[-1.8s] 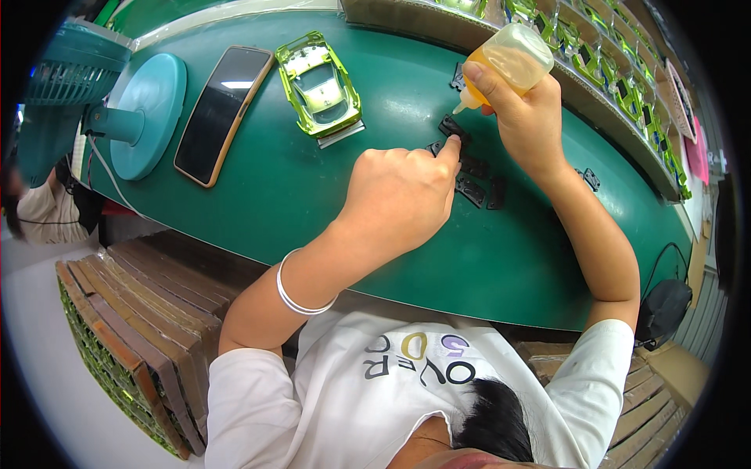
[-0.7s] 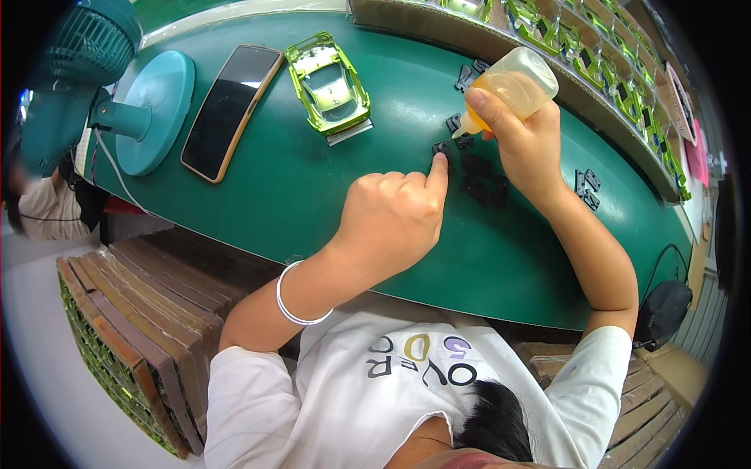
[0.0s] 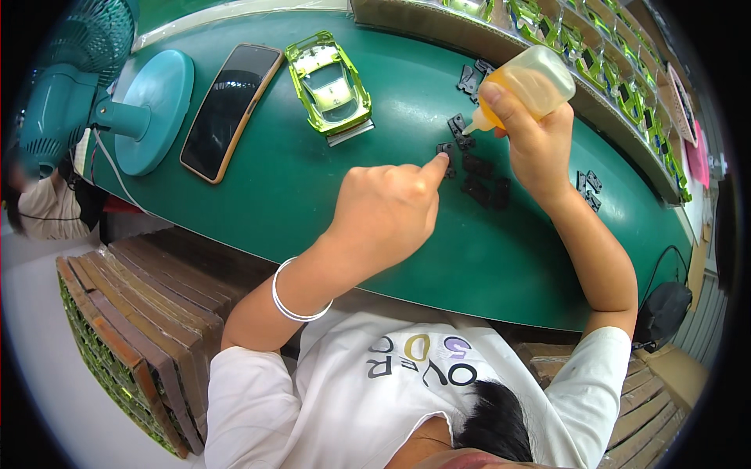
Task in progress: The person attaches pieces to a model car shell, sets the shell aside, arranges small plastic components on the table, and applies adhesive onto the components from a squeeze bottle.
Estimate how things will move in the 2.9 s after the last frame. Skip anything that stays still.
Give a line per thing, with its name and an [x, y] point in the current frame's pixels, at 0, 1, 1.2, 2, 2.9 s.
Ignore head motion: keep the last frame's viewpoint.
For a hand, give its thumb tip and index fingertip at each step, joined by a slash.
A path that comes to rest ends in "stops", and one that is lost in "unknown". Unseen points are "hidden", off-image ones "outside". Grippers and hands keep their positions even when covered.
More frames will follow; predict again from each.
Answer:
squeeze bottle of yellow adhesive: [526, 89] [500, 123] [505, 122] [473, 185] [667, 98]
left hand: [421, 185]/[437, 164] [424, 170]/[432, 159] [424, 170]/[433, 159] [490, 219]/[484, 216] [523, 171]/[504, 148]
right hand: [484, 90]/[483, 92] [459, 131]/[460, 131] [466, 130]/[465, 127] [477, 188]/[460, 146] [663, 84]/[668, 86]

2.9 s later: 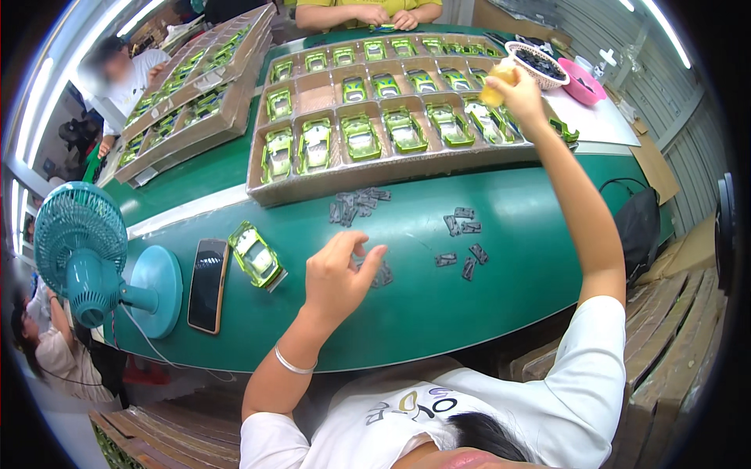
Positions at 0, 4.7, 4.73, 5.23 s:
squeeze bottle of yellow adhesive: [499, 84] [555, 99] stops
left hand: [384, 251]/[366, 245] [247, 161]/[318, 159] [258, 171]/[339, 164] [249, 169]/[314, 141]
right hand: [486, 79]/[496, 73] [394, 61]/[389, 37] [391, 67]/[388, 43] [379, 86]/[375, 69]

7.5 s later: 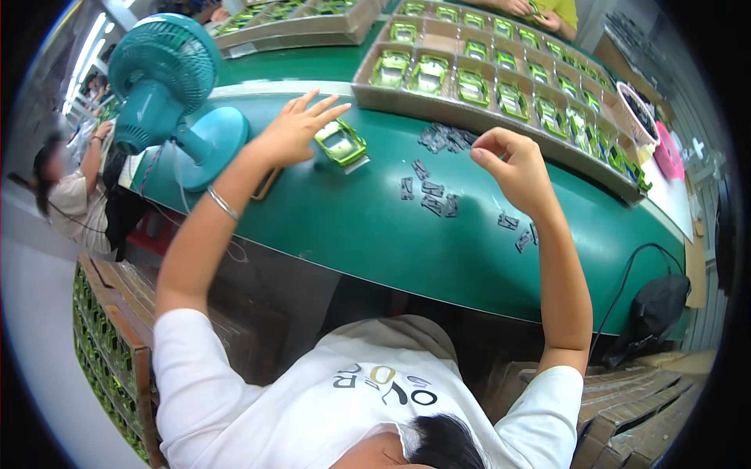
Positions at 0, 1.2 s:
green model car shell: [339, 142] [436, 126]
left hand: [306, 143]/[343, 108] [413, 152]/[403, 106]
right hand: [477, 154]/[478, 151] [459, 216]/[477, 214]

